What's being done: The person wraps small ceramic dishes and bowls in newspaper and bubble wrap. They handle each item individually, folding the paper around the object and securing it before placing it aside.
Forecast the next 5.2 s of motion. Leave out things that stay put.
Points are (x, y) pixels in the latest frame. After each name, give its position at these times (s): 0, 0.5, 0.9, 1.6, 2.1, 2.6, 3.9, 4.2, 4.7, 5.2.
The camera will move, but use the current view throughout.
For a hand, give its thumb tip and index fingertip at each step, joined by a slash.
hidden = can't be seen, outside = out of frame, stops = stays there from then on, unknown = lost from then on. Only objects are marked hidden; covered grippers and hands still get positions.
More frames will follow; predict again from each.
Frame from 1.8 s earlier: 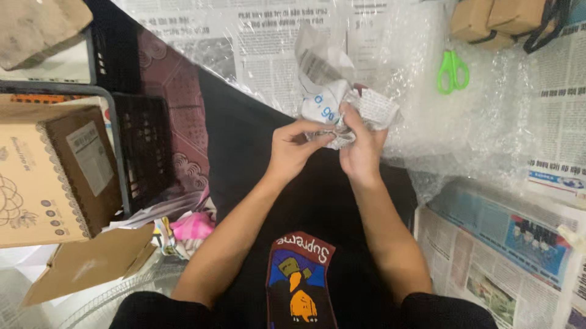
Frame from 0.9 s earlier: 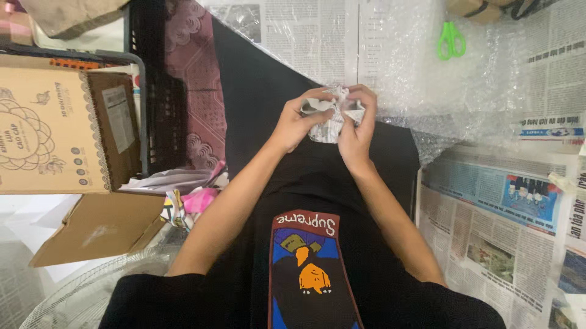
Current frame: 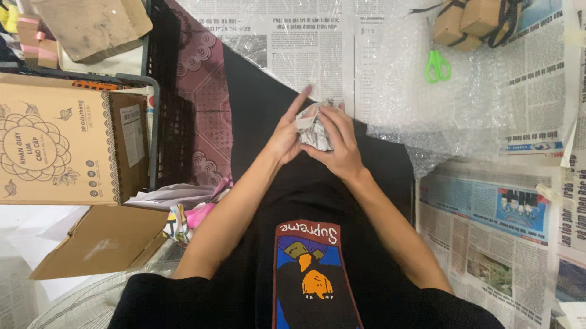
small newspaper-wrapped bundle: (315, 126) (311, 107) (314, 99) (319, 104) (318, 103) (317, 104) (262, 100) (259, 87) (315, 63) (317, 72)
newspaper piece with black-and-white photo: hidden hidden hidden hidden hidden outside outside (331, 41) (338, 46) (334, 44)
left hand: (312, 112)/(318, 93) (326, 111)/(322, 86) (323, 101)/(317, 74) (325, 111)/(318, 79) (324, 109)/(318, 79) (323, 110)/(318, 80) (261, 102)/(252, 72) (262, 92)/(247, 55) (324, 66)/(314, 34) (329, 77)/(320, 53)
right hand: (303, 147)/(320, 114) (313, 127)/(330, 90) (332, 99)/(333, 72) (353, 92)/(353, 78) outside outside outside (323, 81)/(325, 71) (330, 95)/(342, 64) (334, 96)/(320, 88)

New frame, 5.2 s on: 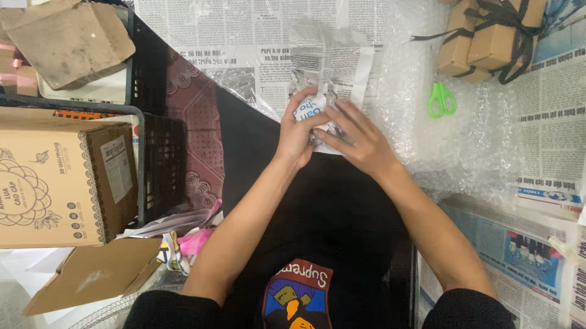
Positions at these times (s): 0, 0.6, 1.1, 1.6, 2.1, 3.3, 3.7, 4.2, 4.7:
small newspaper-wrapped bundle: (313, 111) (314, 121) (329, 114) (329, 107) (326, 109) (321, 109) (320, 131) (314, 160) (312, 149)
newspaper piece with black-and-white photo: (331, 82) (334, 79) (331, 86) (333, 107) (330, 106) (321, 106) (322, 126) (318, 148) (314, 145)
left hand: (327, 117)/(316, 89) (305, 140)/(318, 107) (308, 119)/(317, 102) (326, 116)/(318, 88) (329, 128)/(320, 103) (308, 151)/(312, 158) (292, 141)/(315, 141) (303, 149)/(308, 139) (299, 145)/(294, 126)
right hand: (331, 136)/(317, 130) (336, 135)/(324, 125) (331, 136)/(345, 105) (338, 123)/(362, 103) (338, 113)/(343, 90) (334, 103)/(336, 93) (331, 127)/(334, 116) (325, 147)/(327, 136) (345, 152)/(368, 125)

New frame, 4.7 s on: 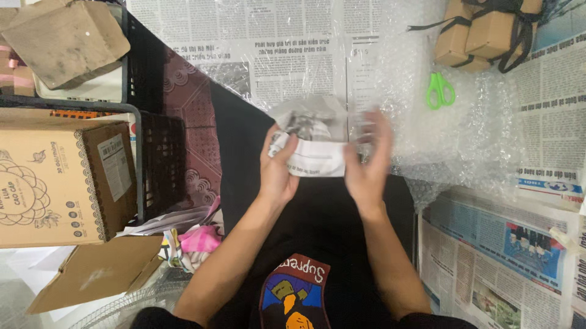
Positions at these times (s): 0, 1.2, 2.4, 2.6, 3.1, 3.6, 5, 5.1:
small newspaper-wrapped bundle: (308, 142) (318, 163) (323, 184) (320, 171) (334, 167) (315, 130) outside hidden
newspaper piece with black-and-white photo: (309, 137) (320, 154) (323, 184) (320, 171) (334, 167) (315, 130) outside hidden
left hand: (294, 137)/(290, 119) (310, 164)/(315, 141) (289, 152)/(304, 182) (275, 130)/(298, 172) (292, 126)/(310, 165) (292, 88)/(296, 122) outside outside
right hand: (341, 144)/(364, 115) (339, 151)/(338, 147) (354, 196)/(335, 195) (355, 171)/(340, 182) (381, 171)/(352, 181) (360, 122)/(336, 136) outside outside

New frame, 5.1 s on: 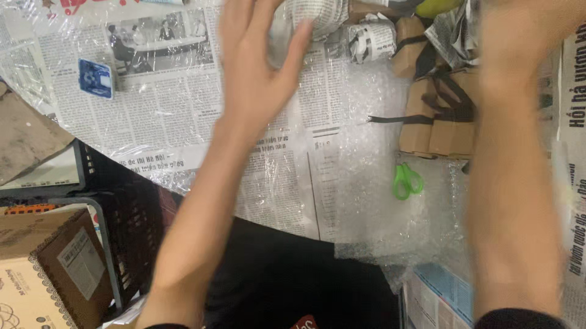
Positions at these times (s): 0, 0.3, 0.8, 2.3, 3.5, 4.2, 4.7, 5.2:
newspaper sheet with light blue panel: (286, 27) (264, 25) (270, 64) (315, 178) (319, 183) (354, 143) (351, 147) (342, 151)
left hand: (304, 36)/outside (281, 72)/(255, 9) (264, 87)/(263, 73) (290, 201)/(272, 150) (261, 160)/(260, 173) (281, 132)/(282, 123) unknown
right hand: (420, 40)/(461, 38) (417, 28)/(454, 11) (374, 48)/(406, 12) (331, 177)/(333, 167) (364, 199)/(365, 180) (379, 152)/(381, 144) (372, 162)/(377, 150) (347, 176)/(370, 150)

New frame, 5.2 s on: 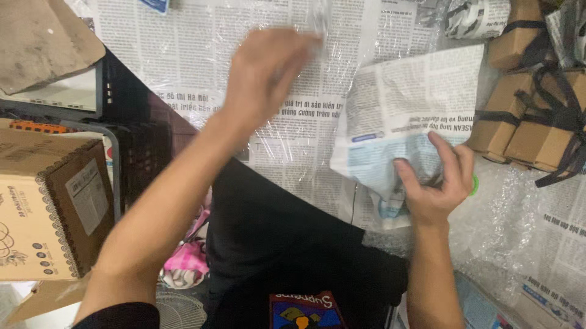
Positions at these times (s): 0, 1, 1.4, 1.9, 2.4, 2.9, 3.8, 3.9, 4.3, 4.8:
newspaper sheet with light blue panel: (403, 133) (382, 126) (382, 126) (382, 126) (382, 126) (382, 126) (382, 126) (382, 126) (378, 134) (404, 122)
small clear glass vessel: (319, 23) (369, 142) (368, 128) (368, 131) (363, 132) (360, 136) (358, 141) (355, 141) (341, 145) (333, 91)
loose bunch of newspaper pieces: hidden hidden hidden hidden outside outside outside outside (571, 84) (571, 84)
left hand: (304, 56)/(313, 46) (340, 158)/(359, 148) (340, 148)/(357, 136) (344, 143)/(356, 133) (345, 143)/(351, 136) (342, 146)/(348, 140) (340, 154)/(347, 147) (342, 158)/(345, 146) (340, 156)/(341, 142) (291, 140)/(292, 116)

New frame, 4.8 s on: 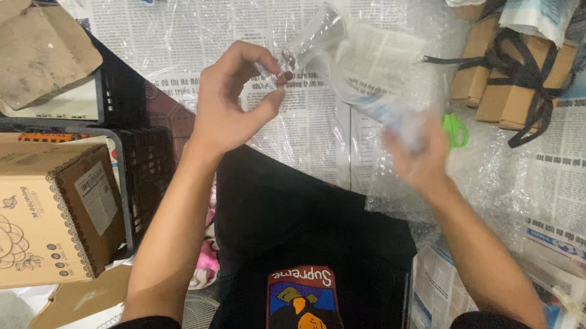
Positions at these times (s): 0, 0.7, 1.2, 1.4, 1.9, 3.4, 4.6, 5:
newspaper sheet with light blue panel: (385, 78) (331, 81) (330, 80) (331, 79) (333, 83) (364, 95) (334, 107) (356, 107)
small clear glass vessel: (309, 41) (324, 139) (327, 138) (327, 138) (333, 136) hidden hidden hidden
left hand: (279, 95)/(276, 71) (311, 158)/(316, 142) (310, 158)/(315, 141) (308, 158)/(314, 143) (302, 175)/(287, 121) (314, 146)/(304, 128) (327, 165)/(295, 120) (319, 168)/(304, 145)
right hand: (377, 132)/(386, 125) (375, 153)/(372, 137) (363, 144)/(368, 130) (358, 145)/(379, 120) (354, 143)/(380, 114) (349, 152)/(346, 138) (352, 142)/(352, 127) (361, 140)/(364, 122)

